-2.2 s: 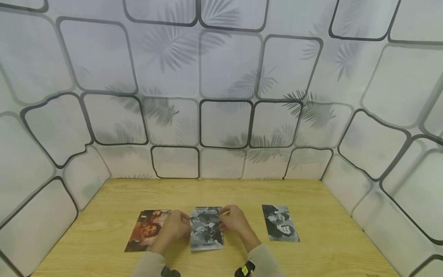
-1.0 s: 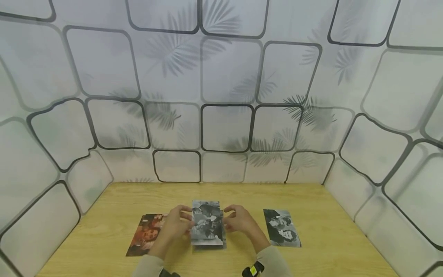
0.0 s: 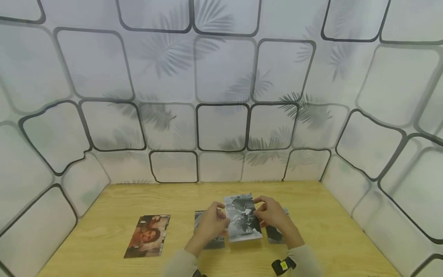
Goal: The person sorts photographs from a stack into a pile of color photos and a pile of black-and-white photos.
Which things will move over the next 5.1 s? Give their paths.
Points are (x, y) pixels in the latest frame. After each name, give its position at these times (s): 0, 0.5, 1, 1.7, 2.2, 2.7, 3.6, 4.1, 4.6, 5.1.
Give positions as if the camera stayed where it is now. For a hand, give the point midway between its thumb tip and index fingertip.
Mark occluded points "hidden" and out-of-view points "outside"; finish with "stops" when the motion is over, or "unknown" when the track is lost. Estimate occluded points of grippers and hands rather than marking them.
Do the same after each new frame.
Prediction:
black-and-white group photo: (242, 217) (265, 214) (277, 216) (280, 222) (280, 224) stops
left hand: (228, 214) (250, 210) (262, 210) (263, 217) (262, 219) (263, 218) (235, 212) (217, 214) (203, 213) (196, 217)
right hand: (253, 208) (275, 205) (288, 209) (290, 215) (290, 217) (291, 218) (260, 208) (227, 215) (220, 219) (218, 219)

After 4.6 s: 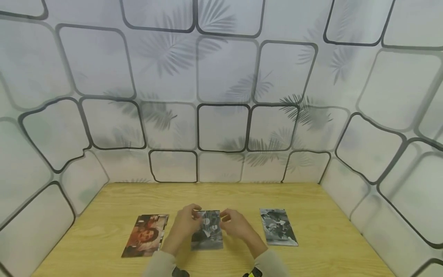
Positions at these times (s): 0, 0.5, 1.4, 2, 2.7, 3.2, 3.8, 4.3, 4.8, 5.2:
black-and-white photo of two people: (207, 229) (207, 230) (206, 230) (206, 230) (208, 225) (215, 223) (230, 219) (250, 215) (269, 217) (276, 221)
left hand: (202, 214) (195, 217) (195, 219) (191, 217) (195, 211) (202, 211) (217, 208) (237, 205) (256, 208) (262, 213)
right hand: (219, 220) (217, 220) (216, 219) (215, 220) (218, 219) (226, 217) (241, 212) (259, 207) (278, 210) (286, 211)

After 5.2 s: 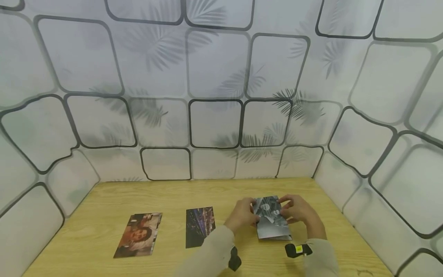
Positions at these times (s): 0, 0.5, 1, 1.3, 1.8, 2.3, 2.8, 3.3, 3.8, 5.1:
left hand: (256, 210) (259, 214) (259, 216) (259, 216) (256, 216) (245, 218) (220, 214) (196, 210) (187, 214) (186, 212)
right hand: (280, 207) (282, 211) (283, 213) (284, 212) (273, 205) (259, 205) (242, 207) (223, 211) (217, 211) (214, 214)

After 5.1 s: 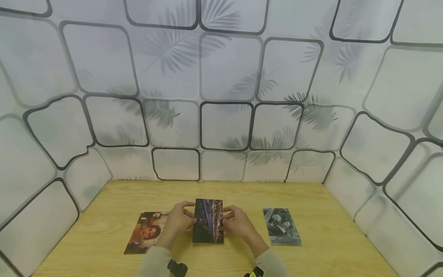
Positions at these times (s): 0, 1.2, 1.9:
color photo of purple night scene: (208, 221) (179, 224) (152, 227)
left hand: (194, 212) (165, 215) (140, 219)
right hand: (222, 216) (192, 217) (168, 220)

